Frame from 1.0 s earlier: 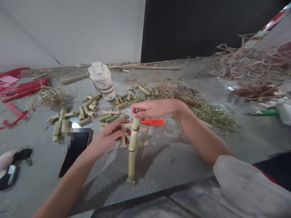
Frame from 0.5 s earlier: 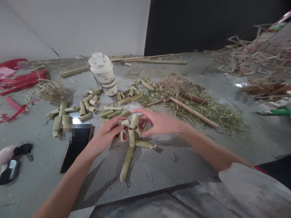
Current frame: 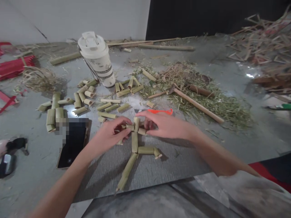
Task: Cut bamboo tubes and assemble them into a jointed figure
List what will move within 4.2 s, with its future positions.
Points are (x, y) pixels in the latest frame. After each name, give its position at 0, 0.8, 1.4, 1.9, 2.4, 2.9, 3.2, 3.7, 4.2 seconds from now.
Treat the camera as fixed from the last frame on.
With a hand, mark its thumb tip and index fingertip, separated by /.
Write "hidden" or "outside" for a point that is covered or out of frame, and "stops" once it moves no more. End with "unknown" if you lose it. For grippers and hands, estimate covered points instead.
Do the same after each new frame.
slender jointed bamboo figure: (135, 143) (134, 135) (134, 136) (137, 135) (138, 135) (133, 134) (133, 134) (134, 133) (125, 126)
left hand: (131, 129)/(132, 127) (126, 124)/(129, 122) (125, 124)/(129, 119) (122, 156)/(119, 147) (113, 166)/(119, 159) (110, 144)/(111, 137) unknown
right hand: (148, 132)/(135, 118) (144, 127)/(137, 120) (150, 124)/(145, 124) (150, 120)/(142, 124) (149, 117)/(144, 121) (155, 113)/(152, 116) (157, 82)/(155, 88) (139, 116)/(134, 118) (130, 116)/(127, 112)

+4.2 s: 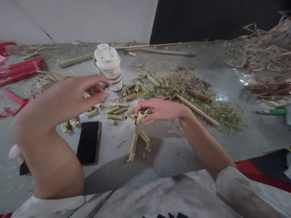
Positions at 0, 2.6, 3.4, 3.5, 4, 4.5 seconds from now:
slender jointed bamboo figure: (138, 131) (132, 82) stops
jointed bamboo figure with thick legs: (70, 124) (69, 111) (62, 101) (58, 101) (103, 88) (138, 81)
left hand: (108, 93)/(108, 86) (74, 103)/(71, 99) (59, 96)/(55, 83) (58, 93)/(56, 81) (105, 87)/(105, 65) (106, 80)/(102, 62)
right hand: (141, 121)/(137, 117) (144, 67)/(145, 65) (145, 66)/(145, 64) (143, 68)/(143, 66) (112, 77)/(115, 74) (142, 65)/(143, 63)

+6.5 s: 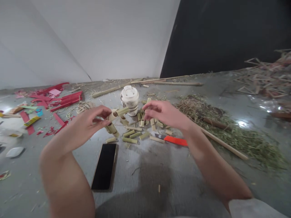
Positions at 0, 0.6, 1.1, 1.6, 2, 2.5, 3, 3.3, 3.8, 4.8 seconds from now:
jointed bamboo figure with short segments: (115, 120) (140, 128) (144, 133) (155, 123) (165, 116) (165, 118) (167, 148) (165, 176) (162, 166) (159, 163)
left hand: (112, 119)/(112, 117) (133, 133)/(132, 131) (139, 133)/(137, 135) (162, 136)/(164, 116) (163, 131)/(167, 121) (163, 124)/(164, 127) (169, 165)/(165, 166) (163, 192)/(161, 184) (153, 159)/(152, 149) (146, 156)/(150, 148)
right hand: (142, 111)/(141, 111) (140, 130)/(141, 121) (140, 140)/(140, 136) (157, 104)/(161, 91) (170, 91)/(171, 85) (167, 94)/(167, 90) (162, 135)/(159, 130) (157, 153)/(155, 150) (162, 144)/(161, 141) (173, 155)/(172, 156)

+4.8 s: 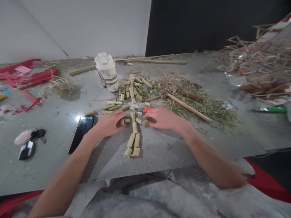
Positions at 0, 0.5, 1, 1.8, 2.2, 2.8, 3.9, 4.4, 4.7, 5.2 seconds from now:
left hand: (125, 125)/(129, 118) (125, 124)/(128, 117) (124, 125)/(128, 116) (122, 127)/(127, 117) (126, 125)/(127, 117) (124, 121)/(123, 121) (122, 121)/(125, 119) (122, 121)/(124, 119) (121, 120)/(124, 118) (119, 118)/(121, 116)
right hand: (150, 122)/(149, 123) (146, 126)/(148, 122) (147, 128)/(148, 123) (148, 118)/(147, 120) (140, 128)/(138, 119) (143, 121)/(141, 118) (146, 119)/(143, 117) (147, 118)/(144, 116) (148, 116)/(144, 115) (147, 113)/(145, 113)

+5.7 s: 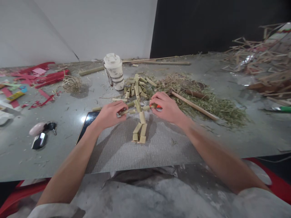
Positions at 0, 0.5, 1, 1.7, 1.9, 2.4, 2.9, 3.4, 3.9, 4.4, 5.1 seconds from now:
jointed bamboo figure with short segments: (142, 118) (143, 119) (143, 119) (142, 119) (142, 118) (142, 118) (144, 117) (144, 118) (143, 119) (142, 128) (142, 128)
left hand: (124, 114)/(126, 113) (126, 116)/(128, 115) (125, 116)/(128, 114) (130, 116)/(125, 113) (131, 115)/(124, 112) (130, 114)/(124, 111) (130, 117)/(126, 111) (132, 116)/(128, 113) (135, 118)/(131, 112) (142, 123)/(133, 124) (137, 122)/(136, 124)
right hand: (153, 106)/(151, 108) (152, 108)/(152, 109) (150, 112)/(152, 112) (147, 115)/(153, 112) (147, 114)/(153, 111) (148, 113)/(152, 111) (148, 112)/(152, 109) (148, 112)/(152, 109) (146, 114)/(148, 110) (138, 121)/(139, 120) (141, 118)/(139, 119)

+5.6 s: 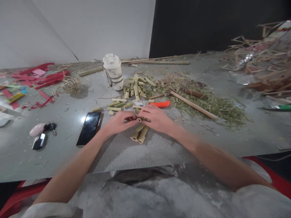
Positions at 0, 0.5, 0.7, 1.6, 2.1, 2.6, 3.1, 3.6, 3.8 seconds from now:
left hand: (139, 121)/(134, 125) (135, 121)/(133, 124) (135, 122)/(132, 124) (131, 120)/(132, 123) (133, 119)/(133, 122) (137, 120)/(137, 117) (135, 117)/(132, 117) stops

